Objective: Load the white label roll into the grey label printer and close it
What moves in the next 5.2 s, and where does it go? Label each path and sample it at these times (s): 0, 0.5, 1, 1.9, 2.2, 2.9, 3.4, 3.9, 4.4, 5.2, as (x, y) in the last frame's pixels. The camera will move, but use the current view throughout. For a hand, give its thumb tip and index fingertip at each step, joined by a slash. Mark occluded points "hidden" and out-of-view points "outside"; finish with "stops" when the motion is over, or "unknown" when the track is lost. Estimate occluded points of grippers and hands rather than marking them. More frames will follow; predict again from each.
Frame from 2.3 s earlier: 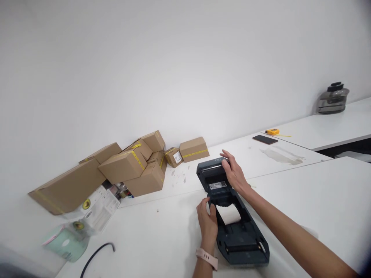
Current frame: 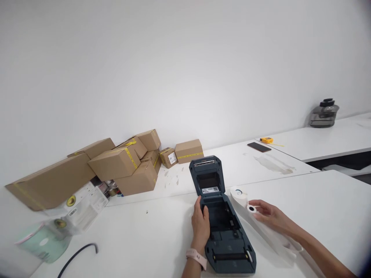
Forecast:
grey label printer: (223, 219) (222, 218) (222, 219) (222, 219) (222, 219) (221, 225) (222, 226) (224, 229) (224, 232) (223, 232)
large white label roll with blue core: (239, 195) (239, 194) (227, 200) (216, 216) stops
left hand: (204, 206)/(200, 197) (204, 206)/(200, 197) (203, 206)/(198, 196) (201, 207)/(200, 199) (208, 210)/(203, 199) (207, 241)/(197, 233) (208, 241)/(198, 228) (210, 243)/(199, 231) (209, 249)/(198, 236) outside
right hand: (253, 210)/(248, 204) (244, 203)/(231, 189) (229, 216)/(214, 198) (217, 232)/(205, 210) (215, 232)/(205, 211) (225, 172)/(216, 175) (239, 235)/(245, 215) (241, 241)/(245, 222) (242, 243)/(245, 219) (240, 252)/(229, 239)

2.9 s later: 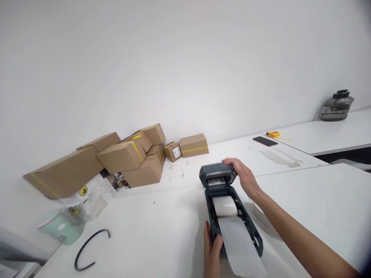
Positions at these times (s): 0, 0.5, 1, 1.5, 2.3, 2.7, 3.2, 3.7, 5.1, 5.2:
left hand: (214, 227)/(204, 220) (216, 226)/(205, 216) (218, 228)/(206, 218) (218, 234)/(205, 223) (245, 259)/outside (207, 239)/(209, 233) (211, 231)/(208, 219) (206, 193)/(204, 190) (211, 198)/(205, 194) (211, 198)/(205, 194)
right hand: (234, 162)/(224, 165) (247, 222)/(251, 204) (248, 227)/(252, 210) (250, 228)/(252, 208) (248, 236)/(236, 225) (237, 233)/(229, 222) (255, 226)/(242, 208) (232, 167)/(226, 156) (231, 204)/(223, 195) (227, 205)/(219, 195)

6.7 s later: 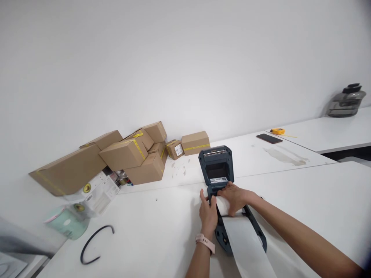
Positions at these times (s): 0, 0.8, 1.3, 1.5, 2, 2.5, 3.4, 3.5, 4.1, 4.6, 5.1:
small white paper roll with black core: (261, 200) (261, 200) (261, 200) (261, 200) (261, 200) (260, 202) (230, 206) (230, 206) (231, 208) (229, 212) (230, 213)
large white label roll with blue core: (226, 205) (245, 194) (258, 188) (262, 185) (255, 185) stops
left hand: (212, 196)/(203, 190) (213, 196)/(203, 192) (213, 195)/(203, 191) (213, 195)/(202, 192) (213, 195)/(203, 191) (213, 196)/(204, 191) (217, 196)/(209, 190) (217, 196)/(209, 190) (214, 198)/(206, 191) (238, 238)/(244, 245) (241, 259)/(250, 260)

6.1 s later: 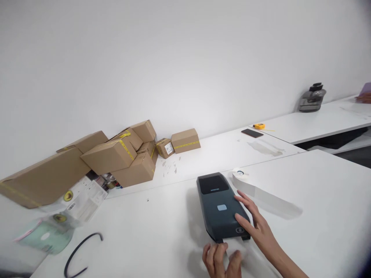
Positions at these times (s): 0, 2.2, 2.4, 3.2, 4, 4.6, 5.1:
grey label printer: (221, 207) (221, 207) (221, 206) (220, 200) stops
small white paper roll with black core: hidden hidden hidden (220, 206) (218, 204) (255, 206) (242, 195)
left hand: (232, 257)/(239, 254) (214, 235)/(201, 217) (212, 232)/(199, 217) (208, 188)/(197, 180) (201, 190)/(193, 180) (201, 189)/(195, 181) (202, 188)/(196, 181)
right hand: (237, 213)/(234, 197) (229, 222)/(223, 212) (244, 219)/(237, 202) (227, 154)/(225, 149) (216, 207)/(214, 205) (256, 210)/(252, 202) (263, 193)/(258, 189)

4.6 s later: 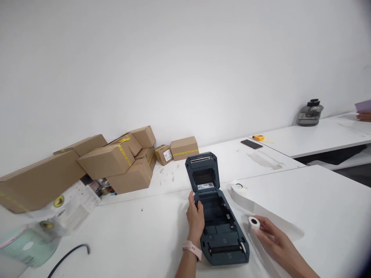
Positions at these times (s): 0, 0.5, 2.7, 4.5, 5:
grey label printer: (216, 212) (217, 213) (216, 218) (218, 224) (219, 223)
small white paper roll with black core: (254, 225) (241, 211) stops
large white label roll with blue core: (239, 190) (239, 190) (213, 213) hidden hidden
left hand: (198, 202)/(193, 192) (199, 201)/(194, 193) (202, 238)/(203, 217) outside (210, 235)/(197, 221)
right hand: (256, 229)/(251, 220) (263, 211)/(257, 206) (214, 225)/(201, 201) (238, 239)/(228, 231) (243, 242)/(229, 236)

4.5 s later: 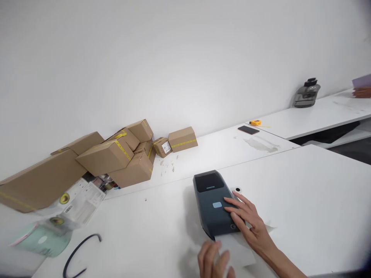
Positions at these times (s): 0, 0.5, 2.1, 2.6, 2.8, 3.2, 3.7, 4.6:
left hand: (227, 260)/(227, 251) (209, 214)/(197, 204) unknown
right hand: (234, 215)/(225, 209) (239, 217)/(226, 213) (223, 219)/(217, 212) (238, 219)/(232, 200) (239, 216)/(236, 196) (235, 208)/(230, 189) (203, 141)/(200, 140) (210, 202)/(202, 189)

